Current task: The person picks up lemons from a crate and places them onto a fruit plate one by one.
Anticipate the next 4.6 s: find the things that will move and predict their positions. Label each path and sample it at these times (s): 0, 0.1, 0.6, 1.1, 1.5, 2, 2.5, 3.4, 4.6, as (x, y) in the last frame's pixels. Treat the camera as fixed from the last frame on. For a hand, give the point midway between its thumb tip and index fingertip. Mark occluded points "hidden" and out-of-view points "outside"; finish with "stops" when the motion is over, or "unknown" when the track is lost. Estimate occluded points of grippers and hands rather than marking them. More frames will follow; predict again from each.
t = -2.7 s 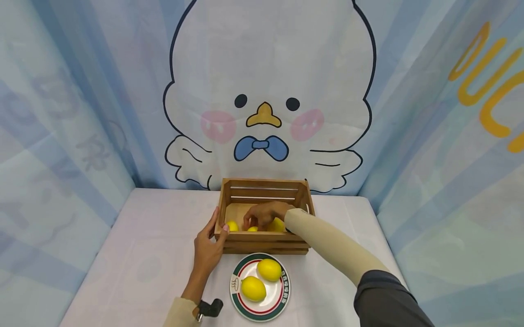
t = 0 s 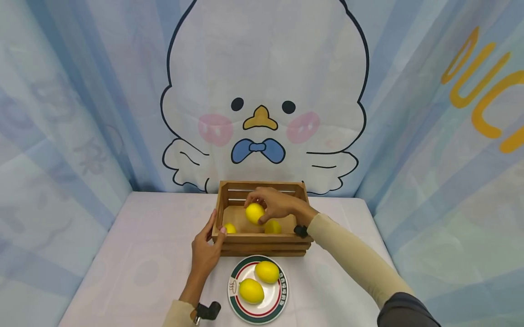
yellow lemon: (255, 213) (256, 214) (259, 214) (260, 214) (262, 216) (264, 220) (266, 220) (272, 224) (283, 248)
right hand: (253, 215) (254, 216) (258, 215) (258, 216) (259, 217) (263, 220) (264, 221) (269, 223) (282, 245)

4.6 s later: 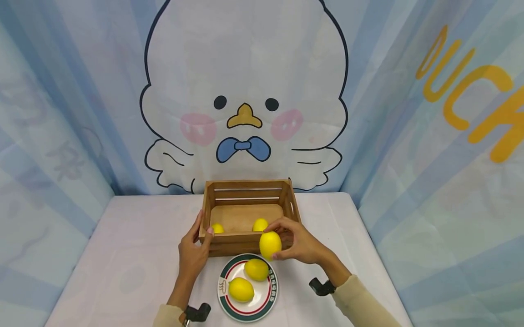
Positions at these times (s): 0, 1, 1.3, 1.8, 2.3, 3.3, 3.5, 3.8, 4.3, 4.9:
yellow lemon: (270, 245) (275, 267) (274, 273) (273, 280) (273, 284) (268, 293) (267, 293) (266, 293) stops
right hand: (269, 242) (273, 261) (273, 267) (272, 274) (272, 278) (266, 286) (265, 287) (267, 287) (270, 284) (270, 265)

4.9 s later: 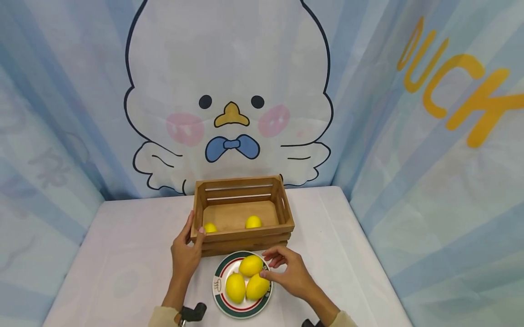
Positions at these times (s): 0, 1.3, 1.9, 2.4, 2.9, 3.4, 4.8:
right hand: (263, 261) (263, 225) (261, 223) (261, 218) (265, 214) stops

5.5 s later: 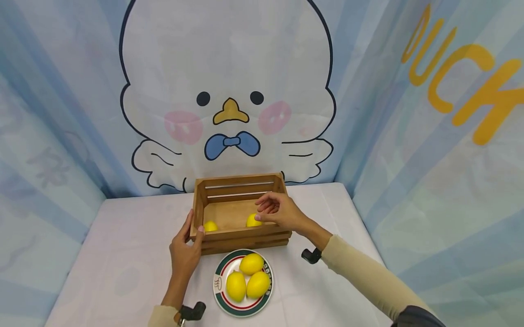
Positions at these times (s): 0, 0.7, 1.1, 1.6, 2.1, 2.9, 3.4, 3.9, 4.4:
right hand: (257, 210) (256, 207) (255, 208) (256, 207) (253, 208) (247, 208) (247, 212) (244, 216) (244, 216)

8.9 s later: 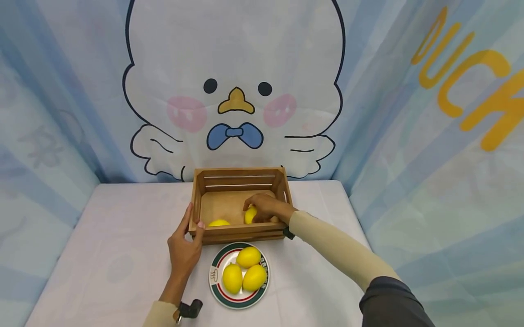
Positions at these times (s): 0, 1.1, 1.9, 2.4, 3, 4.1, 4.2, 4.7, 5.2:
yellow lemon: (251, 215) (246, 200) (247, 212) (249, 233) (247, 252) (244, 265) stops
right hand: (250, 215) (243, 201) (243, 212) (246, 233) (243, 250) (239, 264) stops

